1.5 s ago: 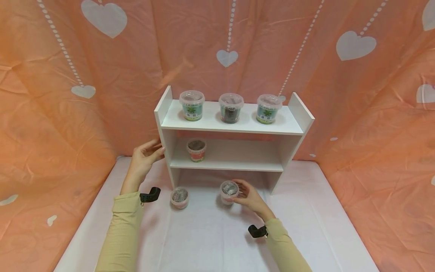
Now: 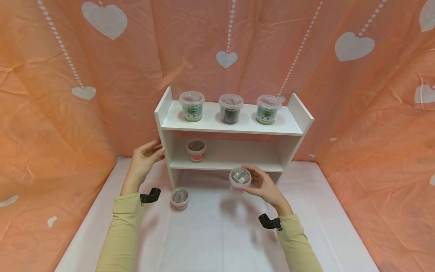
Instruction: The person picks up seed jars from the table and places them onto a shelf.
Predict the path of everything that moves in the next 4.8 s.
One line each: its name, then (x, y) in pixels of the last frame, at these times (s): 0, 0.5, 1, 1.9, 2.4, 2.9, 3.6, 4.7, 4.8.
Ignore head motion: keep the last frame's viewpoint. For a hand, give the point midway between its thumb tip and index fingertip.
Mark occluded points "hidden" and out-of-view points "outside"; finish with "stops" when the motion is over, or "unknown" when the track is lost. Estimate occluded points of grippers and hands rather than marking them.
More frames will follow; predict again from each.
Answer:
small clear seed jar with pink label: (240, 180) (239, 168) (237, 158) (232, 155) (231, 154) (229, 153) stops
right hand: (240, 179) (239, 167) (238, 157) (233, 152) (231, 151) (229, 150) (229, 147) (242, 160) (243, 163)

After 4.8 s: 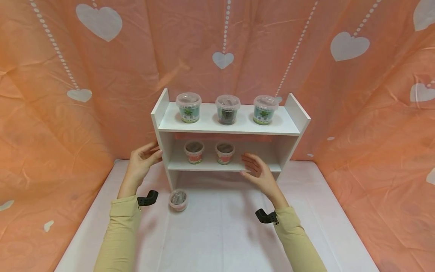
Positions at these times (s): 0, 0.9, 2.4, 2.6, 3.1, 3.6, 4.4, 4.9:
small clear seed jar with pink label: (178, 200) (178, 200) (178, 200) (178, 200) (178, 200) (178, 200) (182, 200) (198, 194)
right hand: (241, 164) (223, 185) (187, 198) (186, 198) (182, 201) (178, 200) (180, 200) (198, 195)

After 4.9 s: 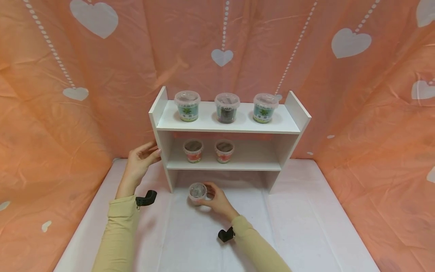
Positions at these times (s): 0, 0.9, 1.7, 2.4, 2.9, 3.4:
small clear seed jar with pink label: (198, 193) (229, 187) (252, 184) (258, 169) (257, 157) (256, 153)
right hand: (197, 194) (229, 188) (252, 183) (259, 169) (257, 156) (255, 149)

